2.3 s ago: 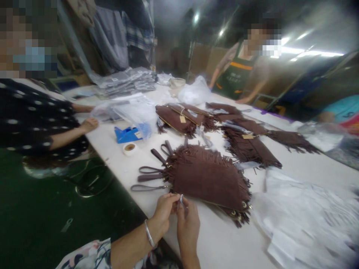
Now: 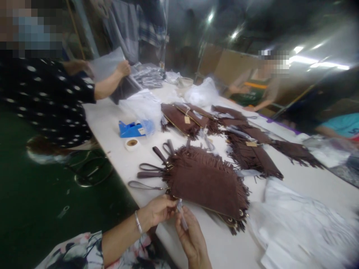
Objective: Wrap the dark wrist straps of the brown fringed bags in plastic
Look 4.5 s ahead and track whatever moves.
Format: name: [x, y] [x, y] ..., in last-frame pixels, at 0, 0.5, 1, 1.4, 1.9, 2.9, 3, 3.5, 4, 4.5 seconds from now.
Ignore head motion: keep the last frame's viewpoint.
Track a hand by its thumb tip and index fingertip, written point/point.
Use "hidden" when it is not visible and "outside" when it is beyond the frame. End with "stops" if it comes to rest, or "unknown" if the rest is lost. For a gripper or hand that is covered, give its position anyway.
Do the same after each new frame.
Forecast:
small clear plastic wrap: [182, 214] [181, 214] [178, 215] [185, 201] [184, 195] stops
long clear plastic sleeve: hidden hidden hidden hidden [284, 265] outside outside outside [187, 233] [142, 217]
left hand: [180, 204]/[179, 204] [180, 205]/[183, 207] [183, 205]/[186, 205] [190, 193]/[192, 194] [162, 185]/[162, 180] [220, 254]/[229, 251] [233, 268]/[254, 264] outside [172, 239]/[165, 235] [132, 220]/[127, 235]
right hand: [182, 211]/[183, 209] [182, 212]/[183, 208] [190, 209]/[189, 210] [211, 198]/[206, 205] outside outside outside outside [208, 237]/[200, 234] [156, 209]/[155, 219]

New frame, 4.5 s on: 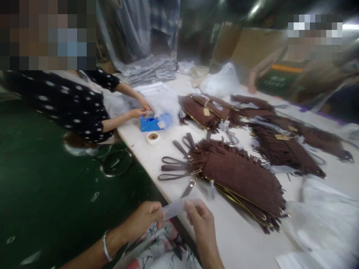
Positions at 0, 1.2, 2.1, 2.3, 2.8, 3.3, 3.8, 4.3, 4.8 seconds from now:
long clear plastic sleeve: [174, 209] [151, 192] [152, 191] [149, 190] [148, 187] [156, 185] [163, 188] [163, 192] [181, 185]
left hand: [165, 211]/[161, 224] [148, 189]/[149, 193] [149, 189]/[149, 192] [146, 186]/[147, 189] [145, 182]/[146, 187] [153, 181]/[154, 186] [167, 189]/[169, 189] [166, 186]/[165, 191] [181, 182]/[179, 185]
right hand: [188, 203]/[187, 212] [168, 182]/[167, 186] [170, 185]/[167, 186] [174, 179]/[169, 174] [174, 181]/[168, 179] [172, 184]/[167, 181] [171, 186]/[171, 187] [199, 180]/[195, 181] [197, 177]/[196, 181]

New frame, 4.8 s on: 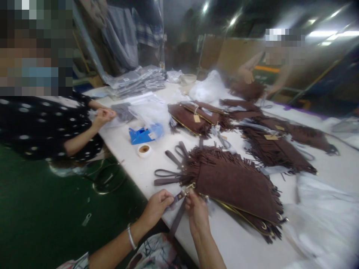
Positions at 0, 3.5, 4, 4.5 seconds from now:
long clear plastic sleeve: [174, 201] hidden hidden [189, 205]

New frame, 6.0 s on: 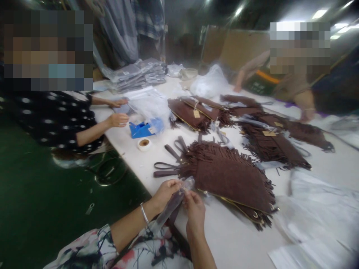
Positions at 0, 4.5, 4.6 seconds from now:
right hand: [187, 192]/[186, 193] outside outside

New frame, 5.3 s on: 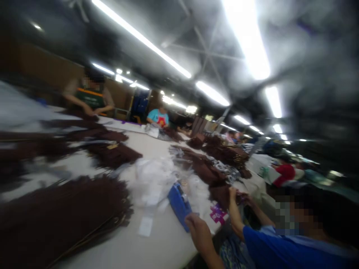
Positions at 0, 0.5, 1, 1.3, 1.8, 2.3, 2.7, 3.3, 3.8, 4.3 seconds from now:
right hand: [191, 223]/[189, 226] outside outside outside outside outside outside outside outside outside

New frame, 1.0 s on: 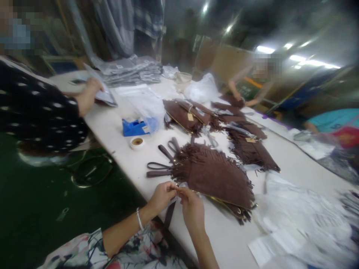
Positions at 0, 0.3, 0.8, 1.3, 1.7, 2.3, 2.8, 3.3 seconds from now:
long clear plastic sleeve: [168, 203] [164, 207] [167, 208] [173, 199] [148, 202] [148, 211] [164, 217] [166, 223]
left hand: [179, 193]/[179, 191] [176, 197]/[179, 193] [178, 190]/[176, 194] [176, 190]/[178, 193] [177, 193]/[181, 194] [181, 200]/[185, 198] [181, 193]/[178, 196] [178, 196]/[178, 199]
right hand: [185, 198]/[177, 192] [184, 196]/[176, 191] [182, 192]/[184, 189] [180, 194]/[178, 197] [183, 193]/[179, 194] [185, 188]/[180, 196] stops

